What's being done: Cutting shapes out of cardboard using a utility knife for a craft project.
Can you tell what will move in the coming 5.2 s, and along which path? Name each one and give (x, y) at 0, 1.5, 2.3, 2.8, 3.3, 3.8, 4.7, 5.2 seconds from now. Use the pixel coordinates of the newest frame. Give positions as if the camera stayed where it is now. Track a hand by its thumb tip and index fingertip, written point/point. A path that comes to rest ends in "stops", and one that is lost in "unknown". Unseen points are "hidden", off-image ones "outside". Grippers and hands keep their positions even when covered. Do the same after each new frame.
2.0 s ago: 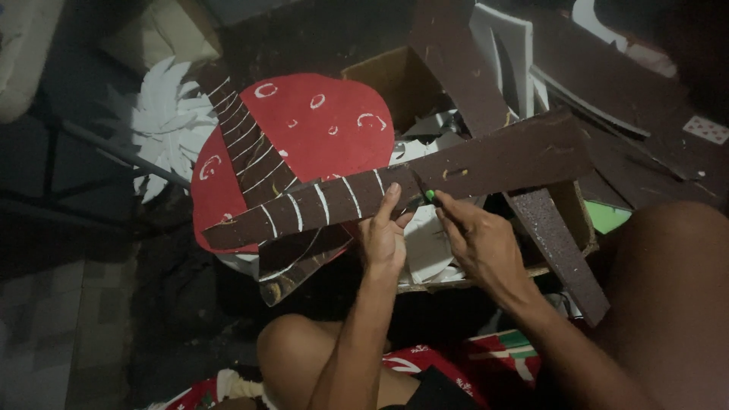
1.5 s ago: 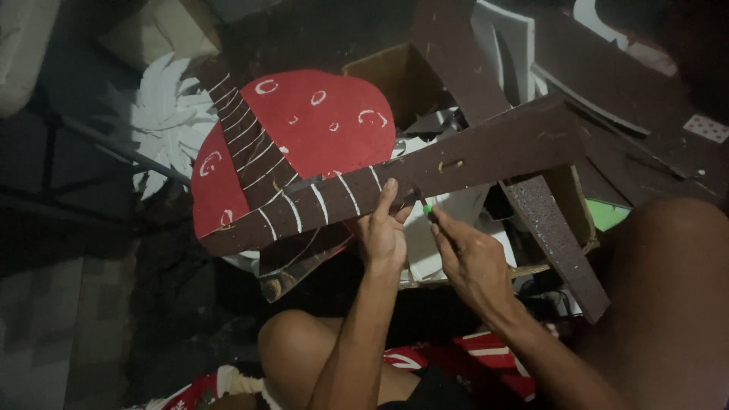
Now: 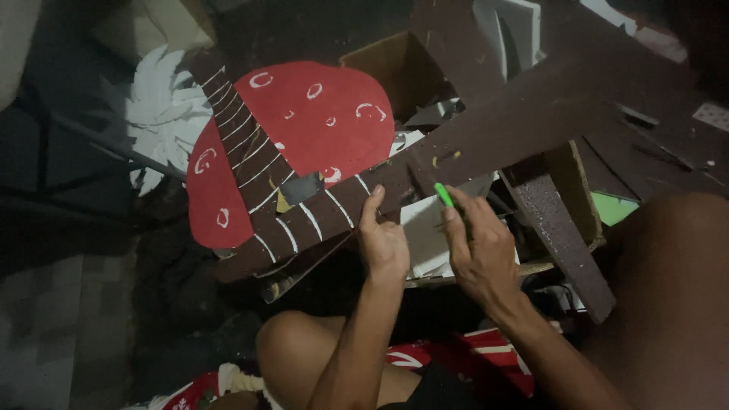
long tapered brown board with white stripes: (408, 174) (408, 190) (397, 191) (393, 194) (388, 198) (392, 197) (381, 190) (391, 181)
green utility knife: (443, 195) (480, 169) (423, 196) (422, 198) (424, 210) (425, 225) (440, 252) (431, 192)
left hand: (379, 193)/(378, 188) (397, 190)/(395, 194) (394, 201)/(389, 197) (394, 200)/(388, 200) (393, 202)/(383, 201) (390, 196)/(420, 227) (372, 196)/(382, 185) (384, 189)/(383, 193)
right hand: (447, 210)/(443, 190) (481, 183)/(485, 159) (431, 210)/(423, 191) (426, 209)/(424, 193) (423, 223)/(423, 217) (424, 239)/(421, 236) (445, 265)/(437, 255) (440, 206)/(434, 190)

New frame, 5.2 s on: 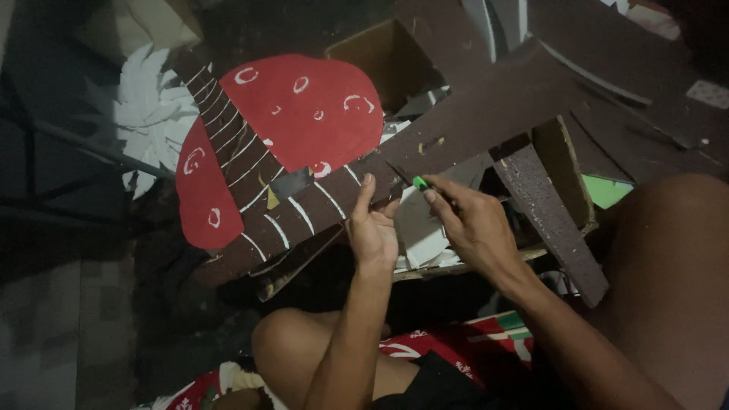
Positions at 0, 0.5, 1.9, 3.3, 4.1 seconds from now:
green utility knife: (420, 183) (422, 193) (424, 203) (447, 199) (400, 182)
left hand: (374, 183)/(374, 187) (377, 182)/(377, 184) (377, 174)/(373, 176) (363, 169)/(365, 177) (377, 177)/(375, 178)
right hand: (430, 197)/(424, 181) (430, 203)/(422, 189) (433, 215)/(425, 203) (451, 212)/(448, 199) (413, 214)/(401, 178)

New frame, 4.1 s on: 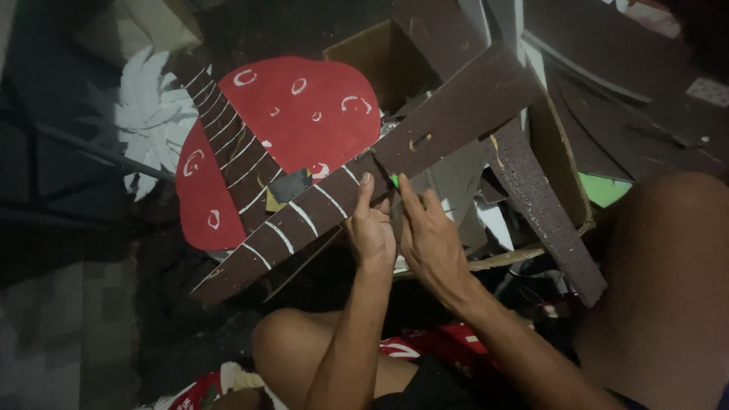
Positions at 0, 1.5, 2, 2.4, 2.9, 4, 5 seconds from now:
long tapered brown board with white stripes: (370, 171) (393, 174) (387, 187) (390, 183) (378, 179) (374, 185) (374, 184)
green utility knife: (395, 181) (401, 110) (436, 105) (417, 96) (424, 165) (428, 203) (443, 181)
left hand: (372, 176)/(370, 177) (357, 173)/(354, 179) (350, 176)/(344, 189) (382, 177)/(387, 192) (376, 175)/(379, 179) (376, 176)/(380, 182) (374, 180)/(377, 186)
right hand: (408, 212)/(396, 176) (407, 145)/(411, 113) (445, 130)/(449, 108) (419, 122)/(425, 101) (434, 183)/(428, 161) (432, 223)/(429, 207) (450, 205)/(444, 178)

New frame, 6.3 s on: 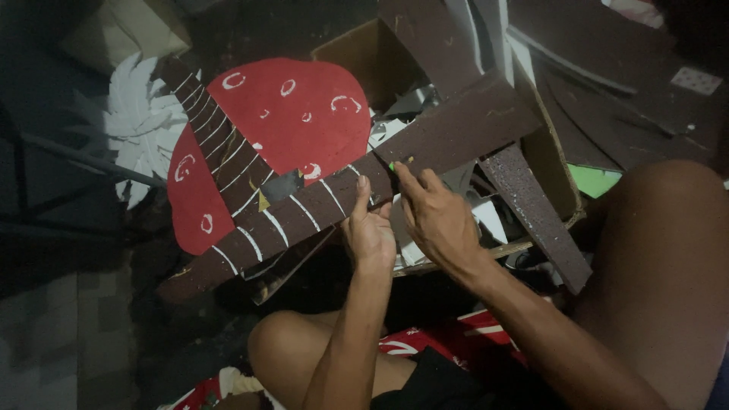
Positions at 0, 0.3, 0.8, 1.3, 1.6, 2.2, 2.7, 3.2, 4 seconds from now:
long tapered brown board with white stripes: (360, 184) (358, 185) (358, 188) (356, 190) (353, 188) (342, 189) (353, 177) (348, 181) (334, 183)
green utility knife: (393, 166) (399, 178) (401, 186) (405, 200) (406, 212) (437, 218) (409, 171) (412, 192) (410, 137)
left hand: (364, 174)/(363, 182) (363, 180)/(366, 186) (366, 170)/(374, 182) (366, 173)/(374, 184) (368, 177)/(373, 183) (346, 177)/(357, 184) (349, 179)/(350, 181) (350, 178)/(356, 188) (348, 173)/(350, 175)
right hand: (407, 194)/(394, 166) (412, 210)/(401, 178) (411, 230)/(406, 186) (411, 245)/(411, 201) (412, 254)/(413, 210) (450, 264)/(446, 216) (426, 185)/(415, 170) (431, 207)/(419, 193) (384, 172)/(408, 131)

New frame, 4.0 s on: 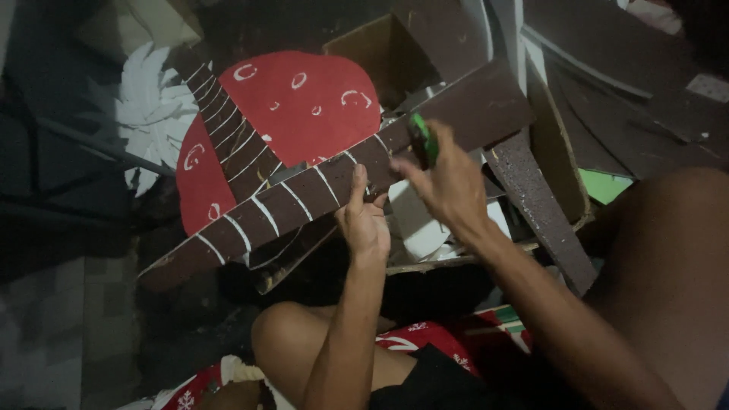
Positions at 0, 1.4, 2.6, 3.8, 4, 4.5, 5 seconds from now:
long tapered brown board with white stripes: (345, 175) (343, 174) (323, 180) (349, 118) (352, 141) (327, 168) (329, 168)
green utility knife: (423, 132) (416, 184) (461, 181) (593, 111) (586, 114) (439, 137) (422, 139)
left hand: (359, 167)/(361, 168) (357, 167)/(356, 169) (340, 166)/(344, 171) (404, 219)/(429, 188) (415, 190)/(397, 179) (371, 166)/(372, 164) (378, 171)/(377, 170)
right hand: (395, 165)/(420, 127) (429, 197)/(421, 186) (462, 202)/(462, 188) (574, 124)/(569, 129) (563, 131)/(569, 142) (452, 157)/(444, 134) (436, 152)/(428, 138)

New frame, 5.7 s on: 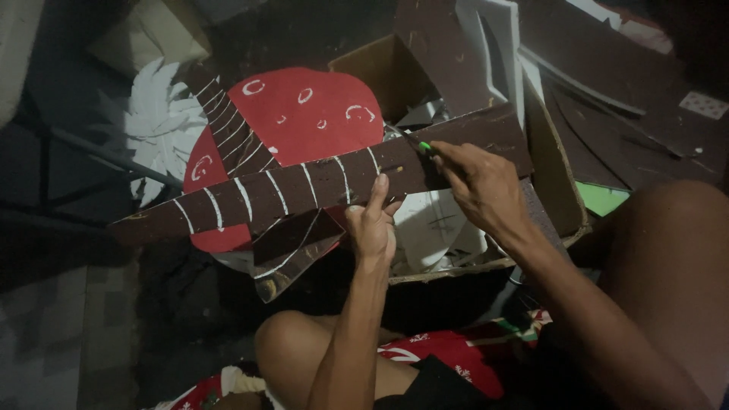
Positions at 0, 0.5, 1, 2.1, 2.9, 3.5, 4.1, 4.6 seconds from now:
long tapered brown board with white stripes: (335, 180) (329, 185) (329, 187) (336, 189) (336, 195) stops
green utility knife: (425, 147) (435, 171) (434, 198) (453, 166) (467, 157) (420, 174) (417, 167) (408, 162)
left hand: (382, 182)/(380, 180) (384, 183)/(381, 182) (384, 184)/(380, 183) (370, 181)/(370, 185) (379, 190)/(377, 192) (379, 186)/(378, 188) (376, 195)/(372, 193) (375, 188)/(368, 183)
right hand: (440, 161)/(432, 149) (447, 191)/(441, 174) (439, 221)/(436, 199) (464, 188)/(459, 164) (469, 172)/(468, 150) (432, 195)/(424, 170) (425, 187)/(420, 166) (415, 185)/(410, 160)

